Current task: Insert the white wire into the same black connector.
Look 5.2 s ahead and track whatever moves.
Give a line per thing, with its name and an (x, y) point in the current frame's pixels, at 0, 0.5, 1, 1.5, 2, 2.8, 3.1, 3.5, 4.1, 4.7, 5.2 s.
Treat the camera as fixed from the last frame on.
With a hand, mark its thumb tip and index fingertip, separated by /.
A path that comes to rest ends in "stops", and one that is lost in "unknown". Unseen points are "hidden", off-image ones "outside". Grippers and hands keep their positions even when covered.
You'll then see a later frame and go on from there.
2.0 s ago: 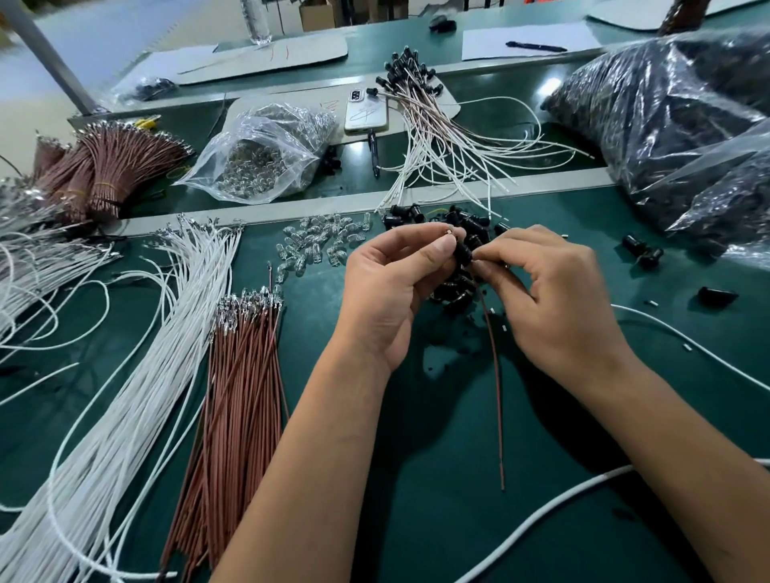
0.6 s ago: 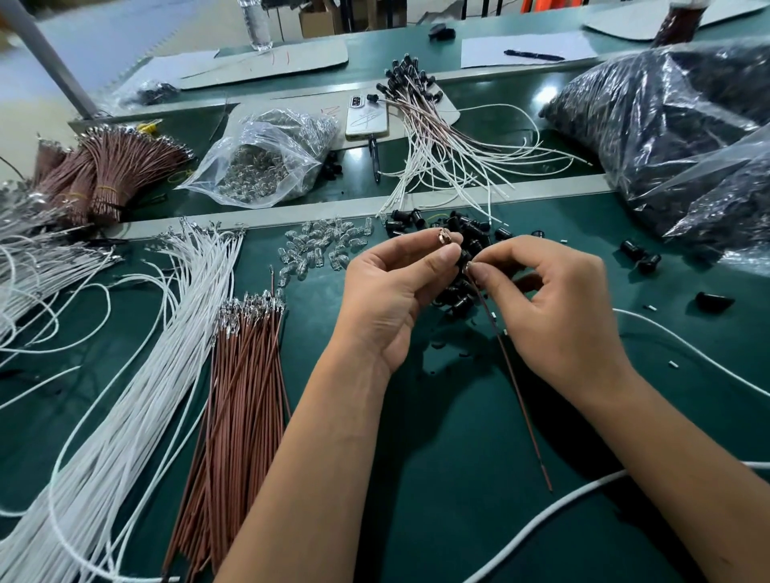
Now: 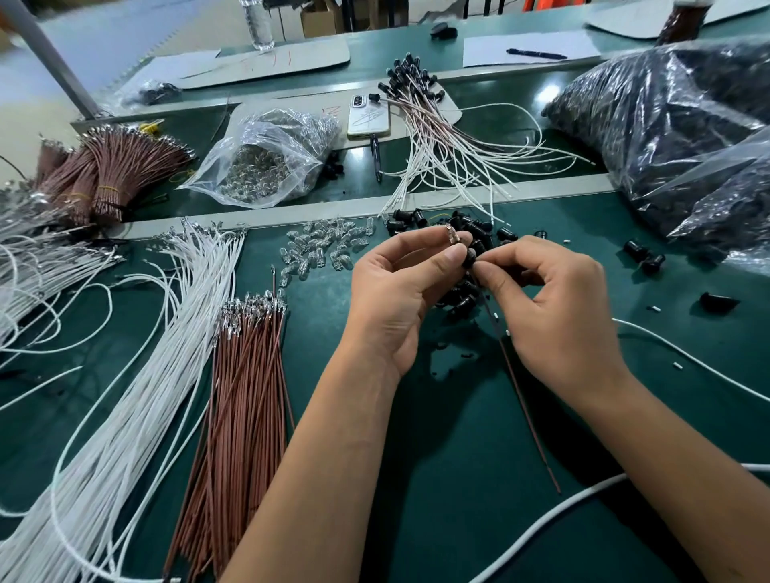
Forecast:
black connector: (468, 256) (464, 266) (473, 274) (470, 272) (467, 270) (461, 263) (467, 260) (479, 262) stops
brown wire: (513, 375) (504, 383) (505, 389) (510, 399) (518, 381) (495, 320) (532, 359) (534, 361) (530, 359) (530, 359) (531, 366)
white wire: (662, 338) (659, 344) (658, 331) (661, 327) (665, 334) (654, 331) (656, 329) (662, 330) (658, 324) (657, 320) (656, 314)
left hand: (460, 256)/(451, 238) (460, 254)/(460, 245) (473, 265)/(469, 259) (483, 282)/(478, 271) (464, 261)/(435, 246) (455, 251)/(431, 240) (463, 252)/(438, 241) (477, 262)/(450, 245) (480, 269)/(454, 240) (475, 261)/(466, 254) (473, 260)/(470, 248)
right hand: (477, 265)/(475, 266) (472, 283)/(466, 278) (487, 250)/(484, 251) (486, 261)/(486, 268) (481, 264)/(477, 278) (476, 277)/(475, 281) (470, 279)/(465, 275) (473, 279)/(468, 274) (477, 276)/(467, 266) (479, 277)/(467, 265) (485, 273)/(471, 264)

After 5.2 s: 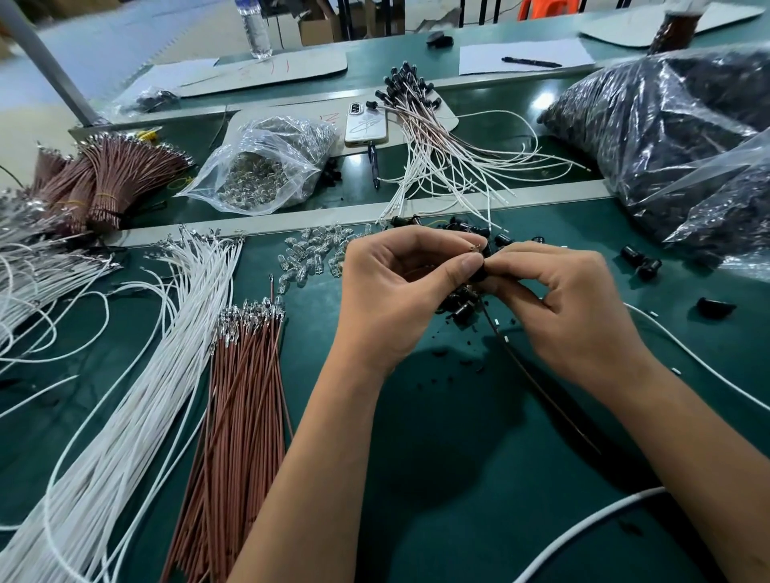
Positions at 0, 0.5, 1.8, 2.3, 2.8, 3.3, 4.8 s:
black connector: (480, 267) (478, 268) (483, 265) (489, 269) (490, 259) (490, 251) (499, 275)
brown wire: (529, 373) (526, 371) (514, 380) (510, 382) (508, 387) (511, 397) (511, 391)
white wire: (653, 320) (648, 311) (656, 320) (658, 326) (657, 334) (677, 351) (666, 336)
left hand: (470, 267)/(468, 255) (468, 262)/(467, 253) (496, 285)/(485, 258) (506, 292)/(496, 256) (481, 285)/(477, 240) (478, 272)/(487, 249) (506, 303)/(502, 266)
right hand: (483, 280)/(469, 270) (484, 278)/(468, 273) (477, 283)/(476, 288) (477, 287)/(481, 292) (476, 286)/(478, 292) (474, 303)/(475, 308) (487, 292)/(488, 286)

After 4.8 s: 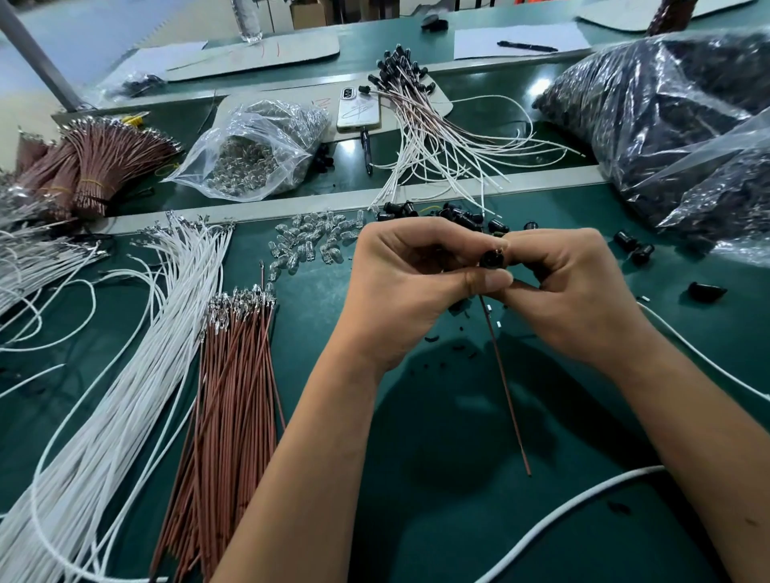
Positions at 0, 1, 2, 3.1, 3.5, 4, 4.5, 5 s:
black connector: (491, 258) (476, 245) (482, 246) (482, 247) (482, 245) (485, 249) (476, 240) (475, 240)
white wire: (657, 317) (645, 302) (646, 264) (643, 265) (642, 265) (645, 266) (631, 255) (617, 249)
left hand: (498, 287)/(494, 249) (488, 274)/(478, 243) (496, 275)/(483, 242) (494, 277)/(485, 242) (495, 277)/(486, 231) (498, 279)/(489, 231) (487, 273)/(478, 249) (486, 268)/(475, 244)
right hand: (479, 276)/(481, 271) (481, 256)/(468, 250) (480, 259)/(467, 258) (488, 254)/(469, 248) (489, 255)/(468, 256) (484, 258)/(474, 266) (472, 271)/(467, 276) (466, 280)/(475, 282)

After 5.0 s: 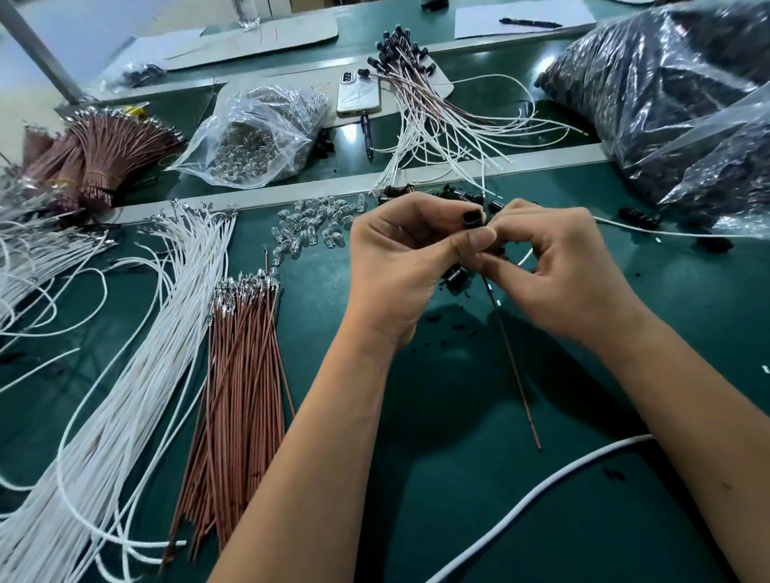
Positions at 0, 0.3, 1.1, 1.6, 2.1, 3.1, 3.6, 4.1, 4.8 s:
black connector: (473, 219) (451, 196) (420, 208) (420, 215) (461, 225) (472, 225) (447, 207) (444, 232) (288, 231)
brown wire: (508, 344) (507, 322) (451, 240) (450, 251) (480, 276) (493, 275) (503, 340) (531, 375) (380, 342)
white wire: (614, 224) (624, 223) (587, 211) (587, 211) (588, 206) (634, 234) (596, 227) (581, 224) (420, 279)
left hand: (484, 246)/(473, 223) (469, 219)/(451, 207) (440, 212)/(419, 216) (443, 217)/(422, 220) (473, 247)/(458, 224) (482, 254)/(469, 220) (458, 230)/(446, 215) (457, 243)/(448, 236) (295, 222)/(292, 228)
right hand: (465, 260)/(475, 261) (463, 243)/(474, 233) (457, 248)/(463, 258) (457, 263)/(476, 279) (473, 243)/(476, 231) (483, 230)/(479, 234) (458, 249)/(464, 258) (453, 269)/(466, 281) (317, 233)/(306, 232)

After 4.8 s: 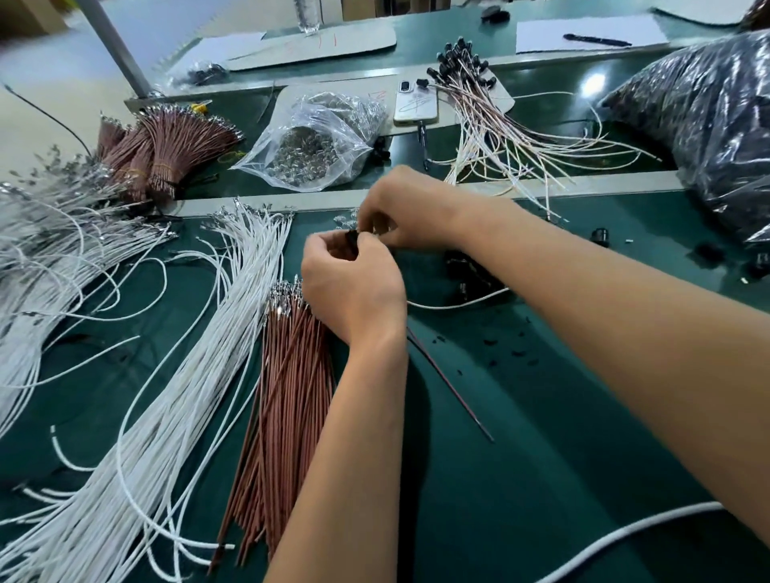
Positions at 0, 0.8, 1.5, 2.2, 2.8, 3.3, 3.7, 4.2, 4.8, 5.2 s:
black connector: (351, 239) (466, 234) (515, 248) (515, 247) (520, 256) (520, 265) (526, 261) (524, 264) (524, 251) (491, 214)
brown wire: (433, 361) (455, 383) hidden hidden hidden hidden hidden hidden hidden (471, 355)
white wire: (481, 299) (563, 316) (592, 334) (725, 338) (716, 307) (714, 298) (725, 298) (710, 290) (705, 280) (686, 269)
small clear bulb: hidden (478, 224) (545, 236) (532, 245) (527, 249) (529, 260) (531, 256) (533, 257) hidden hidden
left hand: (358, 231)/(356, 236) (471, 242)/(470, 234) (519, 267)/(522, 245) (520, 266)/(527, 241) (510, 270)/(512, 258) (520, 279)/(518, 266) (527, 280)/(519, 261) (525, 281)/(518, 266) (526, 271)/(522, 254) (502, 233)/(486, 224)
right hand: (375, 243)/(363, 240) (491, 220)/(473, 213) (560, 235)/(552, 227) (546, 238)/(540, 239) (533, 255)/(532, 253) (531, 267)/(532, 266) (537, 259)/(539, 261) (531, 260)/(539, 268) (540, 239)/(532, 259) (524, 248)/(516, 218)

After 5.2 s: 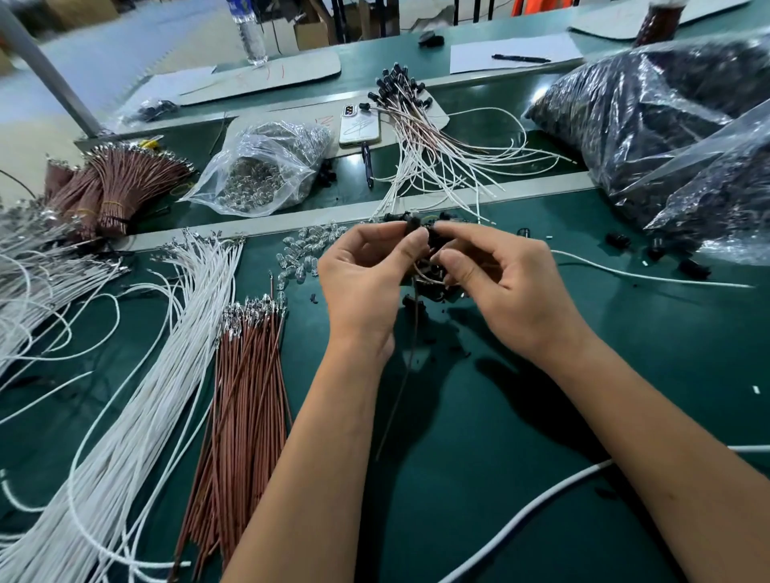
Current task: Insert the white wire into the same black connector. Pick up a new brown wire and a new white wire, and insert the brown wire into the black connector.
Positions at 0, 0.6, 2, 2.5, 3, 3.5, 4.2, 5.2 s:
black connector: (413, 225) (410, 222) (398, 37) hidden hidden hidden hidden hidden
brown wire: (409, 355) (495, 365) (482, 131) hidden hidden hidden hidden hidden
white wire: (577, 258) (573, 251) (459, 100) (460, 181) hidden hidden hidden hidden
brown wire: hidden hidden hidden hidden hidden hidden (386, 201) (503, 221)
left hand: (425, 241)/(409, 234) (428, 233)/(403, 203) (460, 106)/(481, 133) (431, 140)/(437, 138) (383, 183)/(381, 171) (243, 288)/(245, 277) (357, 235)/(369, 261) (424, 271)/(413, 268)
right hand: (444, 253)/(437, 226) (430, 270)/(431, 273) (437, 25)/(414, 41) (416, 124)/(422, 121) (387, 145)/(388, 153) (298, 311)/(300, 311) (421, 138)/(419, 144) (480, 232)/(492, 228)

